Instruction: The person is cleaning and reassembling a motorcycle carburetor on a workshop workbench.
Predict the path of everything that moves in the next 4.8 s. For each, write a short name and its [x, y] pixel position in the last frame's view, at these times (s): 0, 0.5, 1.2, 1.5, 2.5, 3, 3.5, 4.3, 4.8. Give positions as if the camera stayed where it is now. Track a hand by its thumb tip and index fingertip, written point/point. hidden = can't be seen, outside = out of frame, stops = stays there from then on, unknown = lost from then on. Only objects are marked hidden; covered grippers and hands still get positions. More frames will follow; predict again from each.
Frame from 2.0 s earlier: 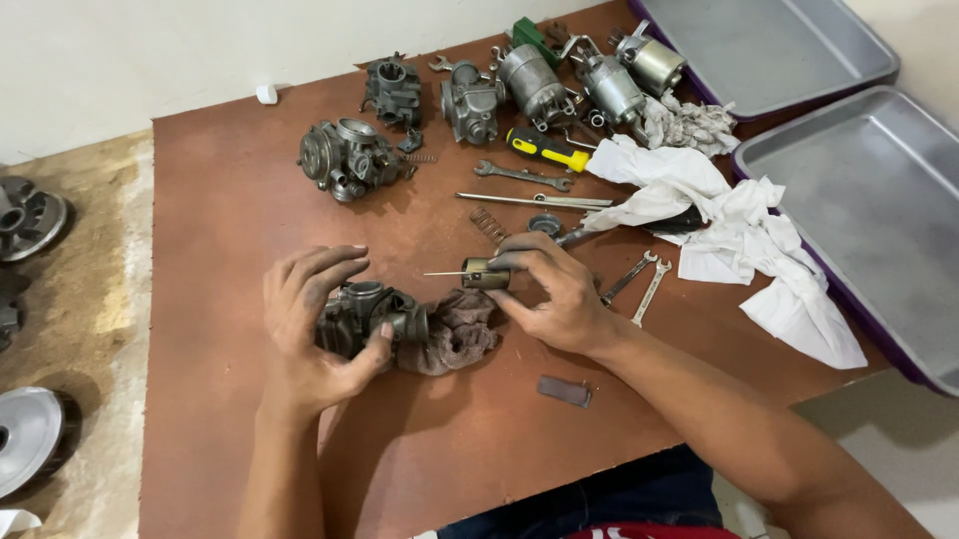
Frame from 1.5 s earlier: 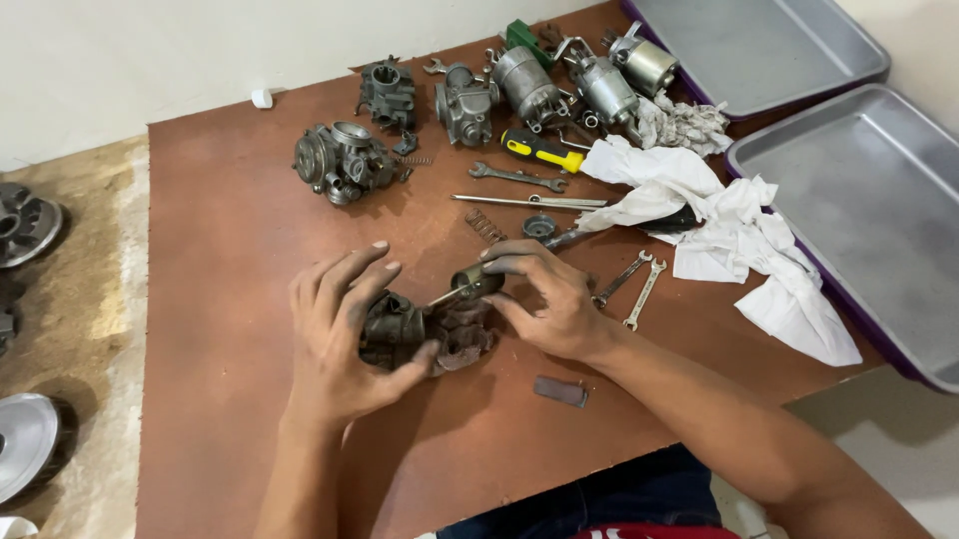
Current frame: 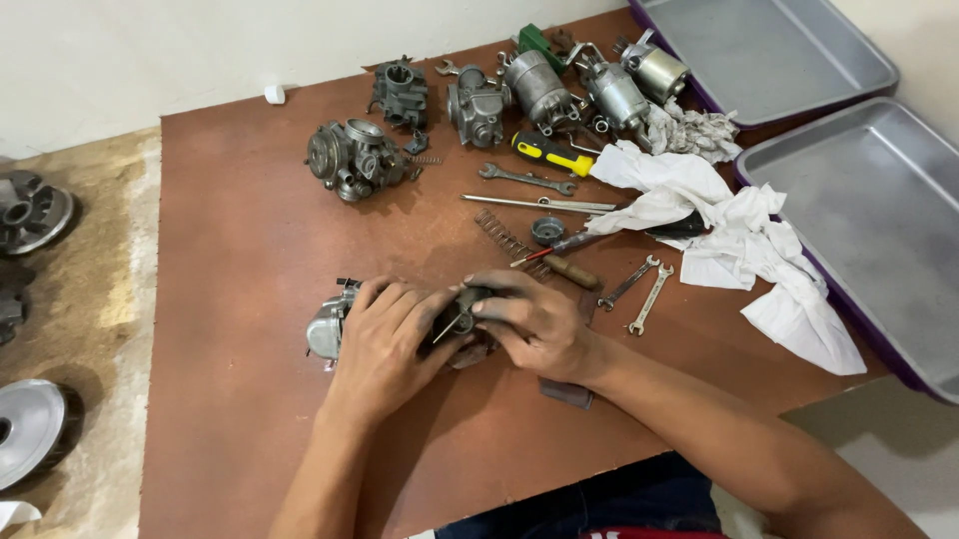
folded grey sandpaper piece: [565, 392] [565, 392] [565, 392] [565, 392] [524, 324] [516, 324] [521, 321] [514, 323] [516, 314]
left hand: [460, 336]/[455, 286] [458, 317]/[449, 298] [458, 331]/[451, 308] [461, 335]/[456, 312] [459, 335]/[461, 312] stops
right hand: [477, 316]/[469, 303] [476, 317]/[467, 312] [581, 283]/[564, 267] [597, 330]/[583, 320] [508, 323]/[501, 321] [502, 327]/[501, 319] [504, 325]/[500, 314] [495, 331]/[492, 326] [499, 322]/[487, 302]

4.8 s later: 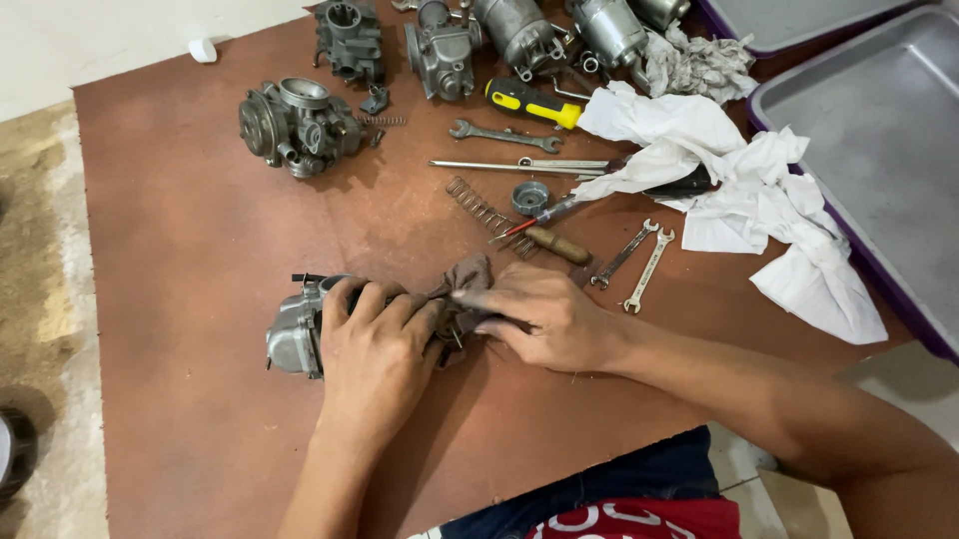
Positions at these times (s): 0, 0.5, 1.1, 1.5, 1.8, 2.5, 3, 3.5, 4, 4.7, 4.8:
grey metal carburetor body: [306, 326] [305, 328] [306, 332] [299, 329] [295, 323] [295, 322] [290, 323] stops
cylindrical throttle slide with needle: [447, 319] [448, 317] [443, 312] [437, 301] [431, 297] stops
folded grey sandpaper piece: [496, 319] [494, 322] [492, 317] [495, 310] [489, 292] [477, 284] [469, 297] [481, 296] [474, 305] [476, 280] [477, 276]
left hand: [439, 328]/[437, 301] [441, 330]/[438, 300] [449, 328]/[440, 290] [439, 323]/[426, 282] [432, 309]/[417, 284] [428, 311]/[413, 285] [429, 305]/[409, 283] [430, 305]/[405, 285] [428, 307]/[407, 285] [451, 317]/[423, 258] [451, 319]/[426, 261]
right hand: [480, 322]/[465, 301] [479, 328]/[469, 309] [478, 333]/[469, 307] [482, 327]/[475, 308] [468, 306]/[464, 292] [458, 298]/[459, 288] [461, 303]/[456, 286] [471, 299]/[469, 285] [456, 311]/[449, 295] [473, 292]/[460, 282] [476, 284]/[463, 279]

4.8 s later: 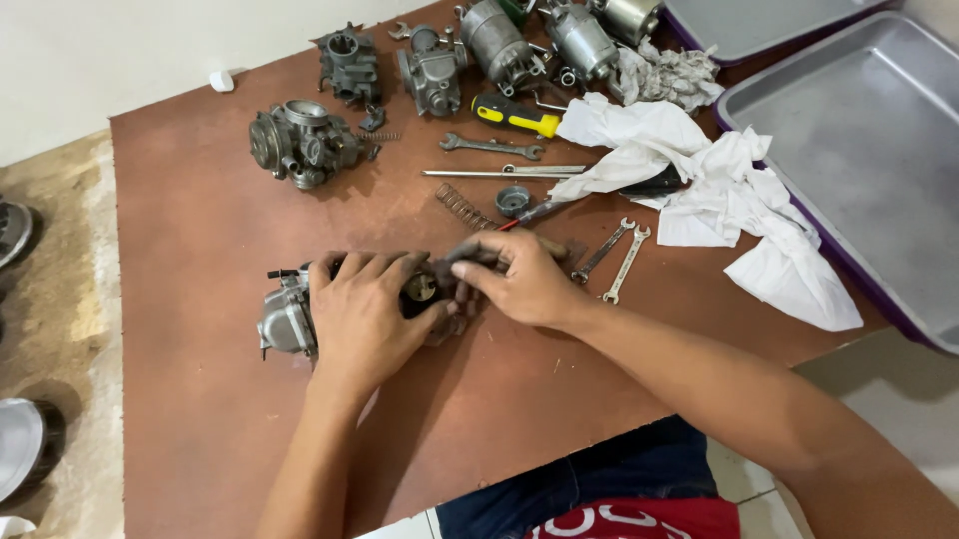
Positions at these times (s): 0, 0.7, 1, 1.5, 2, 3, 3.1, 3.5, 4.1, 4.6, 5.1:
cylindrical throttle slide with needle: [421, 287] [411, 294] [413, 294] [409, 294] [405, 297] [404, 295] [404, 295] [400, 293] [408, 287] [420, 290] [423, 293]
folded grey sandpaper piece: [463, 265] [451, 273] [442, 284] [442, 277] [445, 284] [450, 277] [446, 275] [438, 279] [448, 271] [435, 270] [440, 268]
left hand: [442, 307]/[419, 254] [436, 278]/[428, 284] [452, 295]/[431, 274] [427, 278]/[422, 285] [426, 283]/[422, 288] [428, 281]/[426, 280] [428, 282]/[425, 282] [421, 266]/[420, 279] [428, 285]/[417, 271] [432, 277]/[424, 259] [432, 271]/[425, 259]
right hand: [462, 273]/[450, 269] [458, 287]/[447, 268] [459, 287]/[452, 291] [451, 288]/[449, 281] [448, 296]/[437, 273] [456, 278]/[444, 271] [453, 278]/[447, 273] [441, 276]/[434, 266] [445, 270]/[444, 260] [443, 276]/[429, 268] [440, 276]/[429, 264]

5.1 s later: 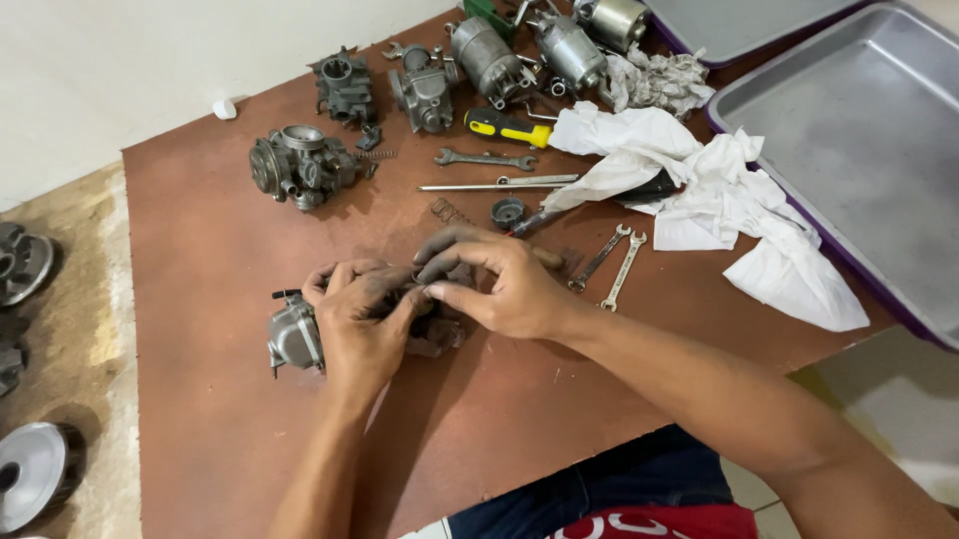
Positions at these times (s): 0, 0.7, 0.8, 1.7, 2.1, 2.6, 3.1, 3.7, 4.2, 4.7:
left hand: [426, 284]/[418, 273] [415, 283]/[408, 277] [412, 279]/[409, 272] [423, 277]/[420, 271] [419, 280]/[416, 274] [423, 295]/[421, 285] [410, 285]/[413, 279] [407, 279]/[404, 273] [408, 285]/[408, 279] [415, 289]/[410, 281]
right hand: [432, 290]/[420, 278] [425, 296]/[425, 282] [423, 291]/[426, 286] [425, 300]/[429, 293] [424, 302]/[423, 275] [419, 305]/[418, 285] [420, 297]/[414, 287] [418, 296]/[420, 282] [420, 306]/[430, 298] [421, 296]/[418, 278]

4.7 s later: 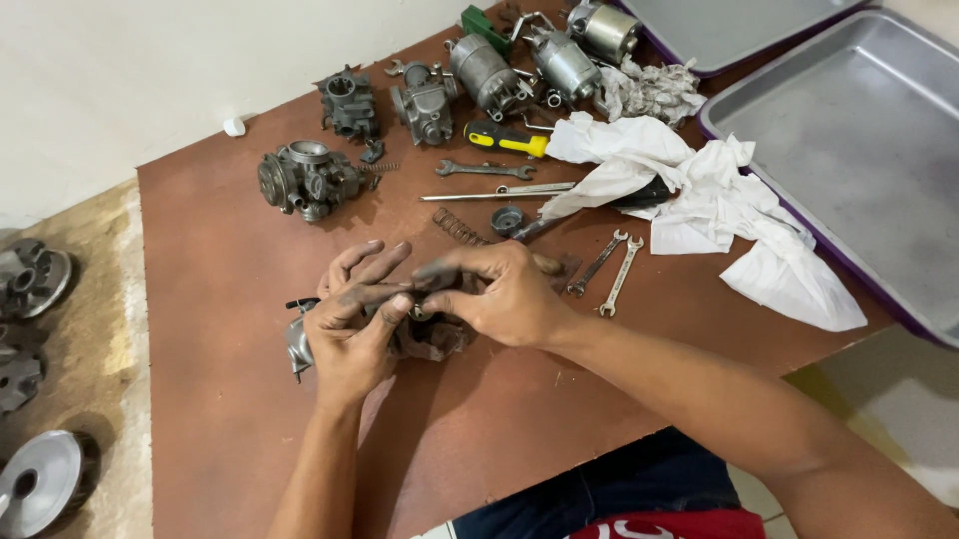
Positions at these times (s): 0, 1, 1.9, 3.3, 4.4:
grey metal carburetor body: [301, 338] [318, 335] [325, 332] stops
cylindrical throttle slide with needle: [420, 311] [413, 304] [436, 312] stops
folded grey sandpaper piece: [436, 289] [470, 298] [465, 315] stops
left hand: [418, 297]/[413, 289] [443, 299]/[413, 236] [426, 335]/[422, 304] [433, 333]/[427, 309] [424, 333]/[428, 303]
right hand: [423, 304]/[420, 286] [454, 299]/[454, 296] [452, 312]/[450, 308] [449, 318]/[454, 309] [462, 325]/[458, 306]

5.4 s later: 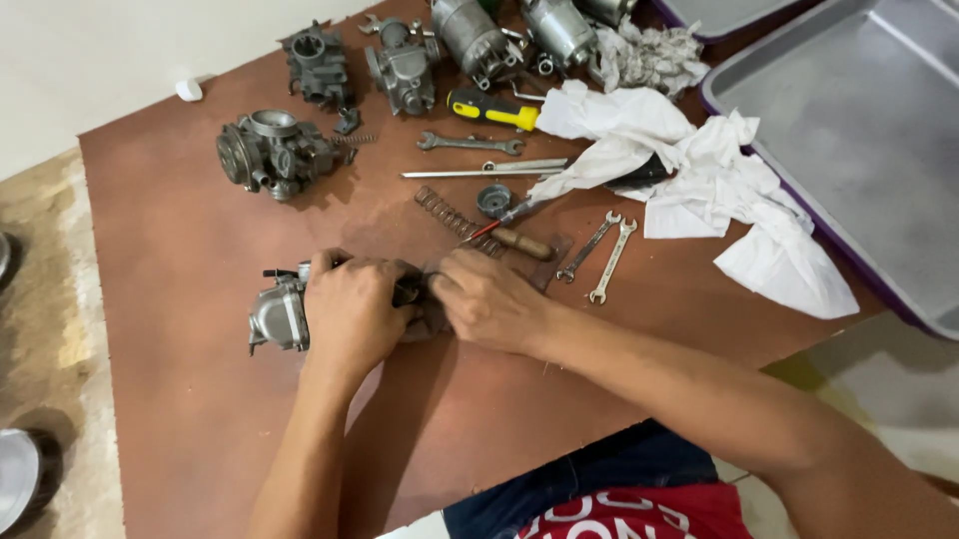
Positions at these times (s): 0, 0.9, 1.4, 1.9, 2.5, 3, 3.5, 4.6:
folded grey sandpaper piece: [429, 281] [428, 288] [428, 283] [422, 284] [420, 283] [446, 275] [443, 283] [446, 300]
right hand: [439, 294]/[446, 297] [433, 296]/[439, 301] [442, 288]/[440, 297] [435, 289]/[435, 297] [433, 292]/[436, 298] [458, 273]/[460, 283] [454, 282]/[463, 292] [437, 297]/[435, 299]

